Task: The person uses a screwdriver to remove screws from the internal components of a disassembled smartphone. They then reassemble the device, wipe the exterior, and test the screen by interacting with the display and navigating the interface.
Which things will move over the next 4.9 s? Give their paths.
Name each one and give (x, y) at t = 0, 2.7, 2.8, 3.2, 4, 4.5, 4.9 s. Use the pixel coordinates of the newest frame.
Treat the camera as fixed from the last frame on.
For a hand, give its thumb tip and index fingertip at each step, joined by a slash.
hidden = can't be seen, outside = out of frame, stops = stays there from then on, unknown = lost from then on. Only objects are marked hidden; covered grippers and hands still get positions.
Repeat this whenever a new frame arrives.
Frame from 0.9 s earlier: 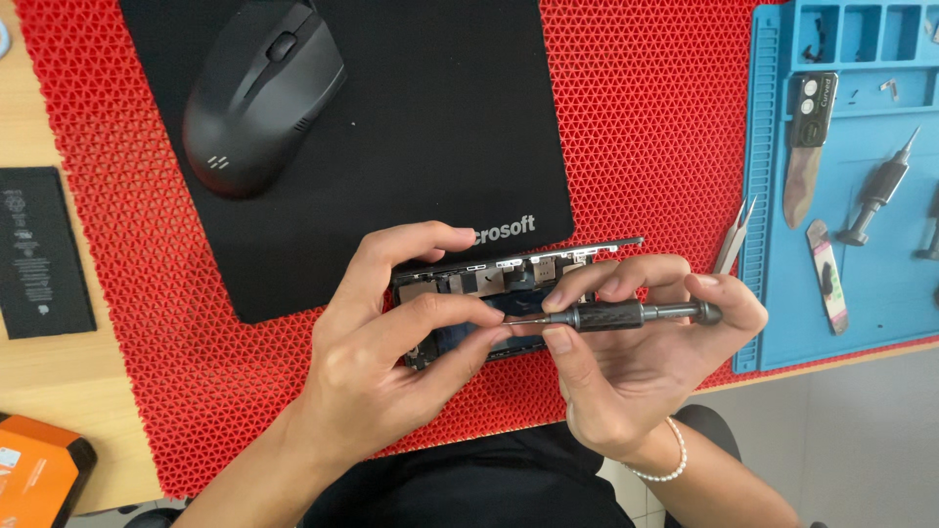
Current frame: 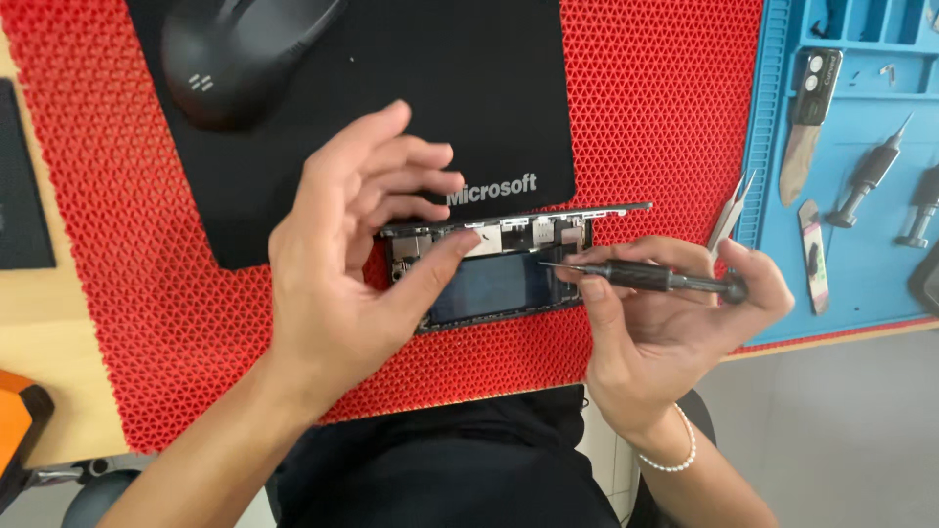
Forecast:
black smartphone: (496, 276) hidden (470, 289) (468, 291) (469, 292) (472, 289) (486, 283)
dark precision screwdriver: (646, 276) (559, 275) (553, 276) (556, 271) (554, 263) stops
right hand: (591, 279)/(714, 264) (547, 289)/(583, 220) (558, 288)/(585, 219) (552, 266)/(583, 214) (555, 266)/(581, 203) (559, 249)/(562, 217) (553, 255)/(574, 221)

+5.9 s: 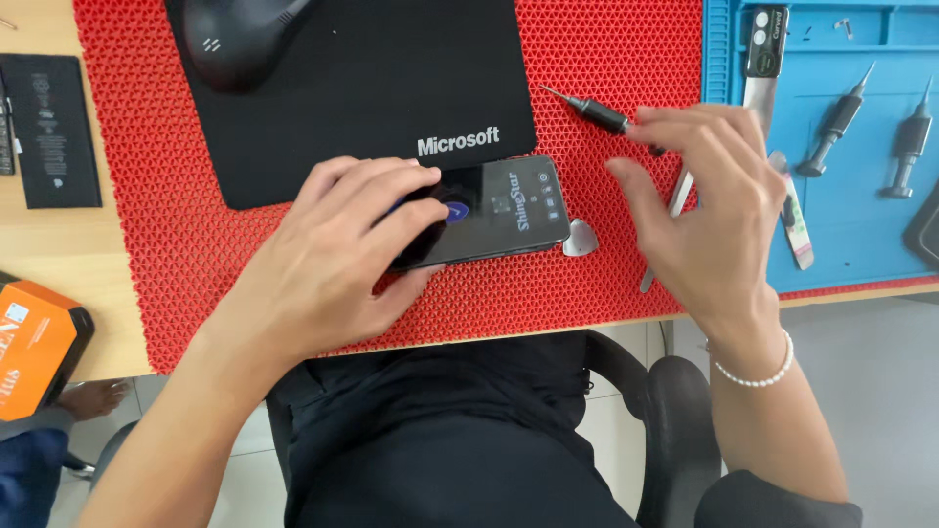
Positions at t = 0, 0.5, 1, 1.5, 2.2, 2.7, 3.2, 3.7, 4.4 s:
black smartphone: (462, 214) (451, 221) (454, 222) (462, 233) (463, 251) (467, 254) (472, 263) (474, 272) (466, 281)
left hand: (425, 271)/(440, 224) (405, 295)/(334, 213) (360, 286)/(353, 240) (372, 262)/(375, 205) (391, 302)/(389, 234) (390, 302)/(394, 246) (401, 311)/(400, 266) (416, 328)/(401, 262) (415, 356)/(397, 257)
right hand: (608, 167)/(624, 148) (524, 274)/(514, 161) (540, 270)/(540, 159) (540, 281)/(549, 175) (516, 285)/(542, 199) (520, 283)/(557, 188) (526, 286)/(553, 224) (529, 284)/(557, 229) (528, 290)/(554, 238)

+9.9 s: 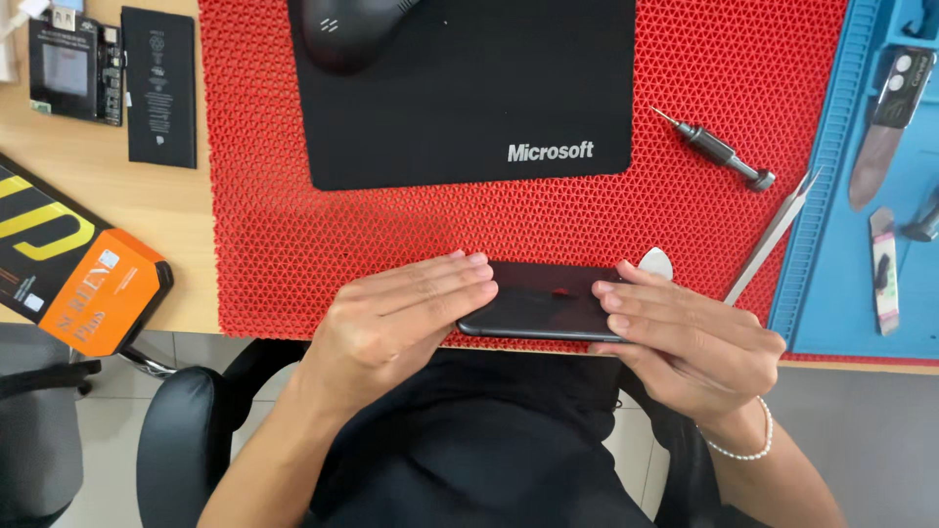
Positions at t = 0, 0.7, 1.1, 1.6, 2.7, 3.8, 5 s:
black smartphone: (543, 302) (600, 335) (631, 353) (604, 386) (551, 367) (550, 348) (591, 115)
left hand: (467, 316)/(493, 296) (578, 405)/(576, 353) (631, 438)/(637, 392) (575, 462)/(590, 430) (494, 436)/(487, 443) (571, 449)/(572, 320) outside/(645, 85)
right hand: (594, 350)/(616, 325) (655, 300)/(645, 301) (667, 438)/(666, 394) (649, 440)/(633, 448) (541, 445)/(549, 448) (576, 411)/(568, 373) (581, 359)/(594, 313)

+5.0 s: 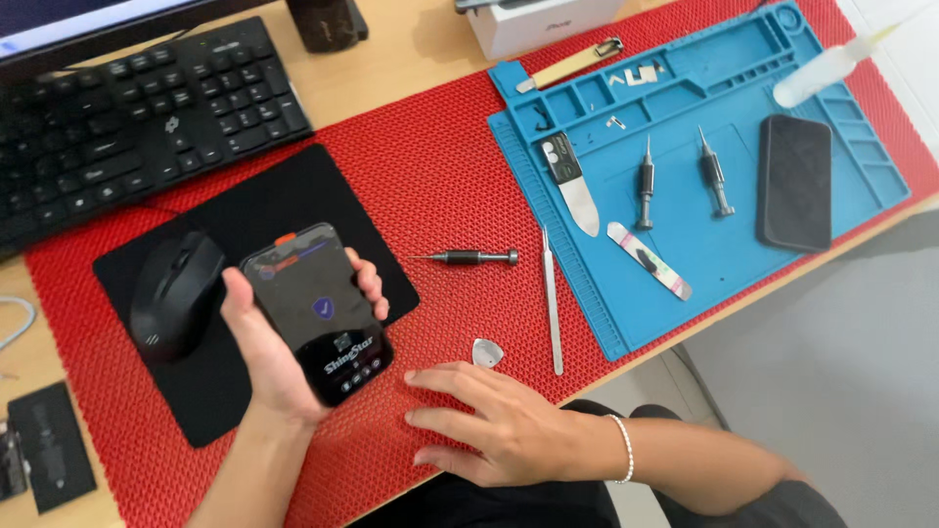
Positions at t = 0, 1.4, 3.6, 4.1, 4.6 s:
black smartphone: (317, 314) hidden (254, 321) (291, 303) (316, 302)
left hand: (233, 285)/(353, 270) (291, 281)/(306, 291) (182, 273)/(302, 292) (204, 259)/(337, 257) (225, 261)/(360, 249)
right hand: (423, 472)/(413, 431) (600, 326)/(580, 332) unknown

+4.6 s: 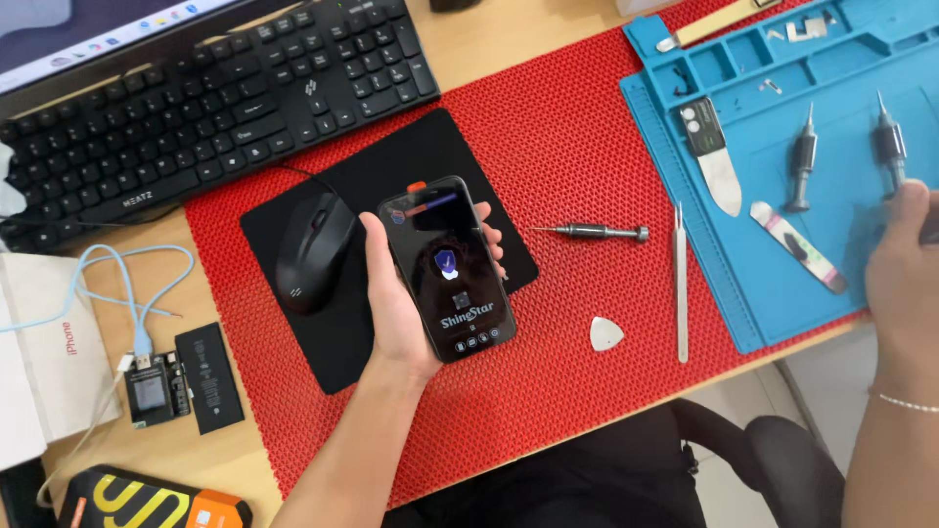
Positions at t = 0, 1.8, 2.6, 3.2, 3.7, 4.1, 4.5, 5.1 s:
black smartphone: (446, 270) (451, 274) (425, 278) (442, 271) (446, 270) (445, 269) stops
left hand: (367, 225)/(489, 219) (376, 221)/(495, 225) (345, 227)/(468, 222) (366, 218)/(468, 206) (371, 217)/(485, 222) (373, 216)/(475, 225) (370, 222)/(452, 205) (361, 225)/(459, 210)
right hand: (923, 199)/(902, 221) (923, 194)/(904, 223) (816, 181)/(821, 202) (438, 200)/(418, 172) (414, 200)/(417, 196) (417, 205)/(413, 194) (443, 236)/(417, 214) (436, 291)/(419, 253)

